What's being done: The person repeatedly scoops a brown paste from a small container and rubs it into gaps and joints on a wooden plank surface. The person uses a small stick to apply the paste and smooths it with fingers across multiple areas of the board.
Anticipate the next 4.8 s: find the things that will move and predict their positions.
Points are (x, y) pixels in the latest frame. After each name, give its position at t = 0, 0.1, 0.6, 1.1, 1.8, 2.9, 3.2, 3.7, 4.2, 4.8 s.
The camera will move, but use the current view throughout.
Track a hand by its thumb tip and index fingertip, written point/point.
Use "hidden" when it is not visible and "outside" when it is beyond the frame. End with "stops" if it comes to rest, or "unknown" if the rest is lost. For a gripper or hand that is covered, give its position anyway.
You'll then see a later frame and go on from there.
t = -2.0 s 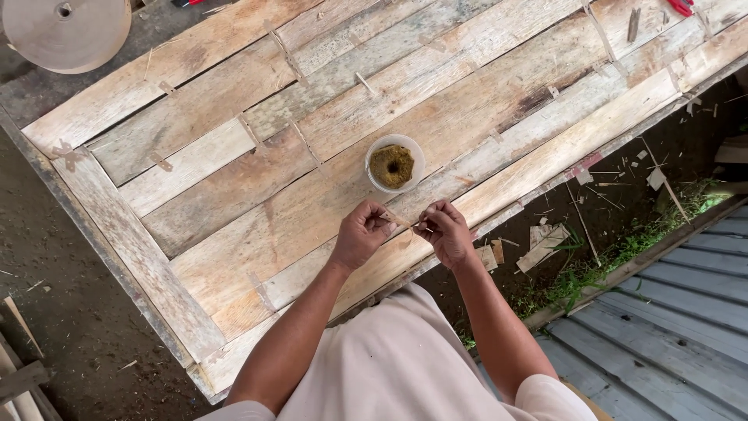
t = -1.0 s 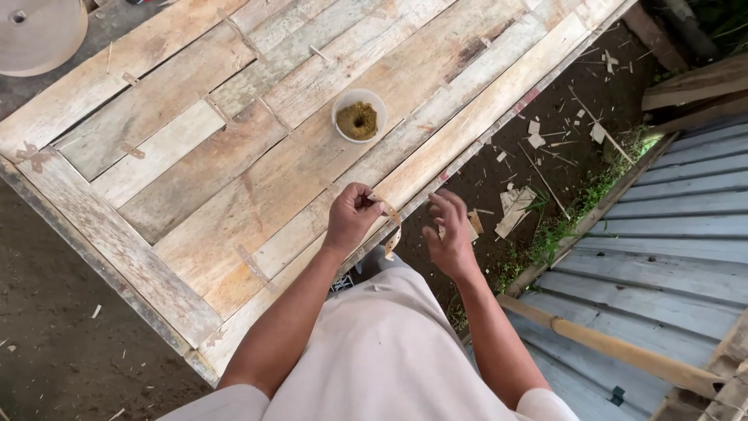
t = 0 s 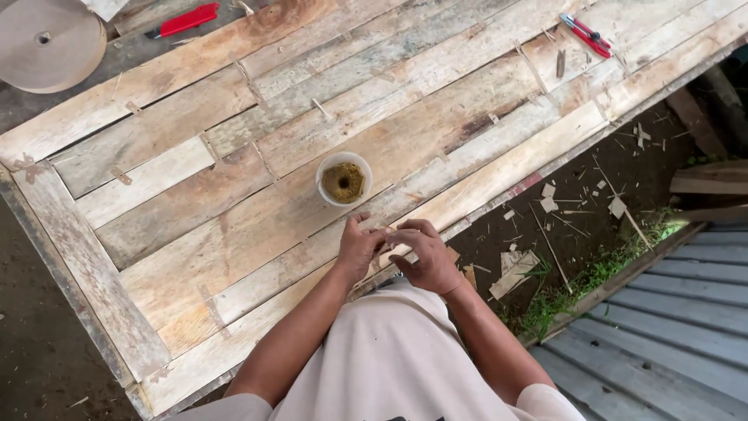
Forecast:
short brown paper tape strip: (383, 239) (382, 238) hidden hidden (344, 197) (335, 180) (336, 187) (365, 187) (353, 191) (226, 255)
long crumpled length of brown paper tape: (383, 257) (379, 260) (382, 253) hidden hidden hidden hidden hidden hidden (245, 261)
left hand: (390, 228)/(370, 216) (388, 229)/(367, 216) (384, 244)/(367, 232) (381, 255)/(369, 236) (334, 221)/(328, 202) (335, 209)/(333, 180) (334, 207)/(332, 181) (354, 205)/(337, 175) (349, 217)/(338, 196) (209, 251)/(208, 253)
right hand: (391, 251)/(390, 237) (385, 250)/(382, 237) (381, 263)/(370, 240) (370, 257)/(364, 243) (350, 199)/(362, 178) (339, 186)/(345, 168) (340, 189)/(345, 170) (372, 194)/(383, 173) (359, 195)/(364, 176) (230, 262)/(241, 243)

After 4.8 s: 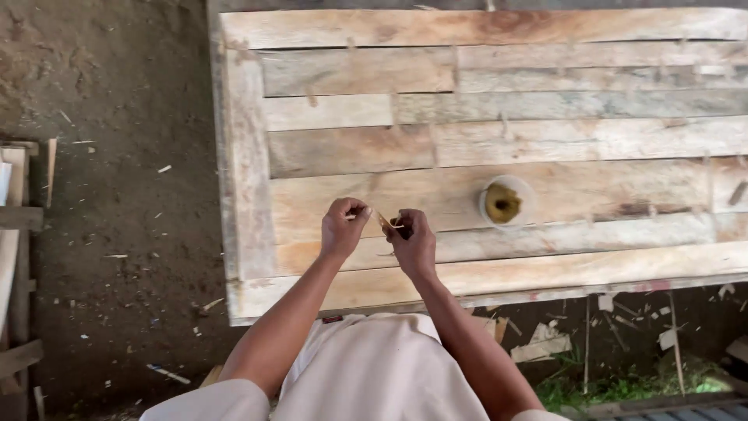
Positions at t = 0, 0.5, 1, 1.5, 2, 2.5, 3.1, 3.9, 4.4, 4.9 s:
short brown paper tape strip: (381, 220) (297, 193) (299, 185) (319, 186) (324, 186) (317, 186) (323, 192) (329, 196) (349, 191) (369, 186)
long crumpled length of brown paper tape: (392, 233) (305, 204) hidden hidden hidden hidden hidden hidden hidden hidden
small thin wooden stick: (399, 227) (309, 195) (310, 192) (328, 195) (342, 193) (339, 190) (341, 189) (341, 193) (345, 195) (349, 196)
left hand: (368, 208)/(364, 209) (286, 176)/(286, 177) (294, 171)/(291, 172) (314, 174)/(311, 176) (316, 172)/(310, 173) (307, 179)/(304, 166) (314, 201)/(323, 177) (318, 228)/(333, 192) (314, 233)/(330, 186) (310, 216)/(322, 168)
right hand: (385, 228)/(400, 216) (297, 199)/(313, 194) (298, 190)/(312, 191) (316, 192)/(328, 194) (323, 190)/(340, 192) (321, 193)/(338, 191) (323, 191)/(340, 191) (325, 194)/(342, 195) (322, 191)/(336, 181) (334, 194)/(350, 194)

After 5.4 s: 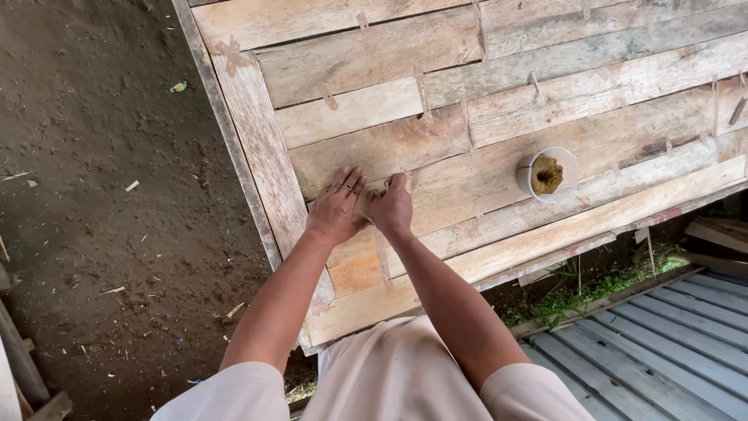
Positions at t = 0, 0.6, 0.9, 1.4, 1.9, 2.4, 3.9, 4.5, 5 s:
short brown paper tape strip: hidden hidden hidden (471, 253) (545, 212) (554, 183) (505, 204) (362, 147) (350, 136)
long crumpled length of brown paper tape: hidden hidden (416, 257) (481, 266) (562, 232) hidden hidden hidden hidden
small thin wooden stick: (405, 202) (411, 202) (441, 233) (489, 257) (572, 223) hidden hidden hidden hidden
left hand: (367, 225)/(364, 178) (359, 196)/(357, 166) (425, 237)/(415, 220) (464, 242)/(462, 241) (545, 205)/(533, 193) (541, 231)/(559, 195) (438, 207)/(423, 216) (336, 158)/(335, 130) (335, 181)/(350, 138)
right hand: (372, 194)/(388, 185) (399, 204)/(410, 200) (422, 238)/(438, 230) (477, 261)/(487, 252) (562, 225)/(570, 219) (567, 194)/(577, 181) (512, 208)/(525, 199) (371, 158)/(387, 152) (358, 149)/(370, 143)

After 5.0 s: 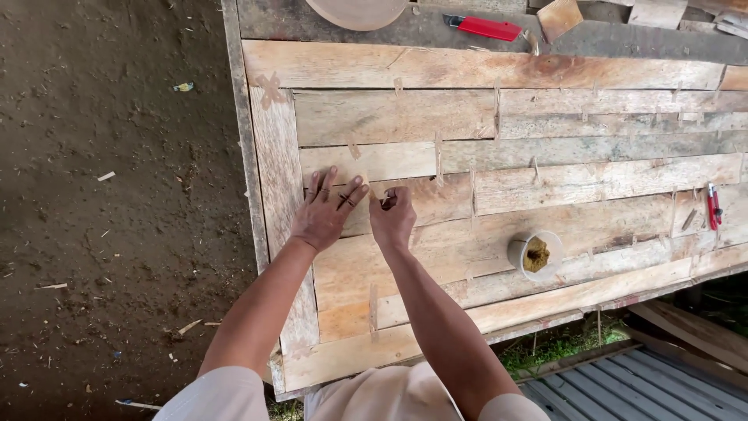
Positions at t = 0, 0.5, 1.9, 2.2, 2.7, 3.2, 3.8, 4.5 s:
short brown paper tape strip: (368, 187) (387, 193) (387, 195) (387, 195) (387, 191) (398, 189) (387, 185) (383, 177)
left hand: (340, 223)/(366, 188) (373, 210)/(389, 184) (374, 202)/(388, 177) (376, 200)/(387, 176) (380, 205)/(391, 184) (379, 207)/(386, 170) (381, 205)/(381, 166) (406, 211)/(408, 204)
right hand: (374, 202)/(386, 198) (388, 200)/(401, 197) (391, 200)/(405, 196) (391, 200)/(406, 197) (396, 197)/(411, 188) (397, 190)/(425, 183) (384, 189)/(416, 167) (440, 265)/(456, 252)

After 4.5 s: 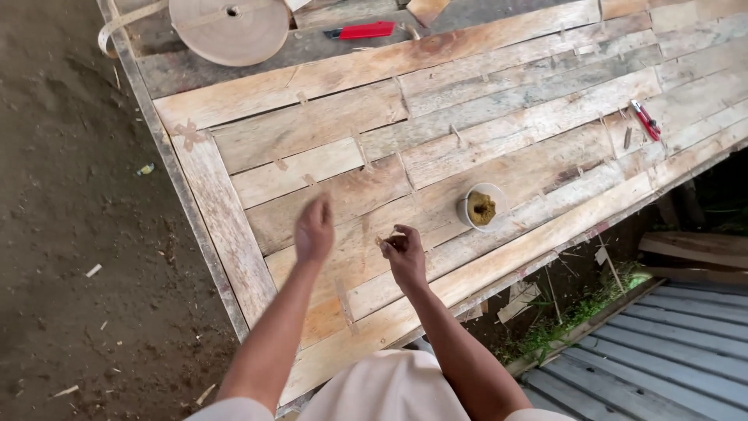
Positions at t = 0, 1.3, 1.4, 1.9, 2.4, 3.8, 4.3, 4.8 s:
short brown paper tape strip: hidden (501, 266) (507, 265) (509, 246) (522, 255) (490, 221) (472, 211) (470, 212)
left hand: (330, 203)/(330, 196) (489, 264)/(488, 256) (496, 261)/(494, 254) (499, 245)/(497, 240) (512, 254)/(513, 250) (475, 220)/(449, 206) (471, 211)/(444, 205) (469, 212)/(445, 204)
right hand: (383, 243)/(396, 228) (507, 253)/(507, 251) (513, 252)/(517, 246) (552, 231)/(546, 237) (544, 228)/(540, 242) (501, 220)/(499, 220) (485, 212)/(483, 214) (479, 215)/(477, 214)

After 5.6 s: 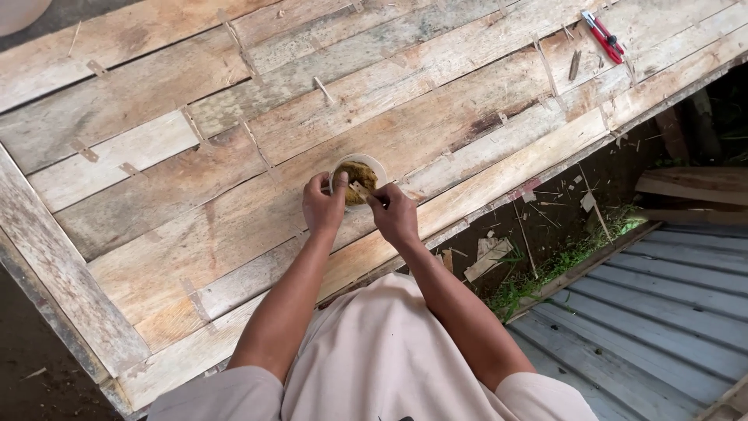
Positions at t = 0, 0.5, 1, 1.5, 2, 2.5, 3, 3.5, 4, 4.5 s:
short brown paper tape strip: (361, 191) (346, 193) (369, 227) (355, 247) (348, 247) (349, 248) (350, 245) (352, 248) (353, 244) (346, 243)
left hand: (341, 172)/(327, 174) (346, 191)/(327, 181) (313, 191)/(304, 185) (350, 273)/(349, 245) (342, 271)/(337, 251) (352, 279)/(346, 246) (350, 282)/(348, 244) (352, 281)/(350, 244) (353, 279)/(351, 245) (347, 266)/(338, 235)
right hand: (368, 199)/(373, 196) (346, 199)/(355, 198) (378, 235)/(390, 234) (357, 249)/(367, 247) (354, 251)/(365, 251) (352, 250)/(362, 249) (350, 250)/(360, 249) (351, 250)/(362, 249) (356, 249)/(363, 241) (348, 248)/(367, 227)

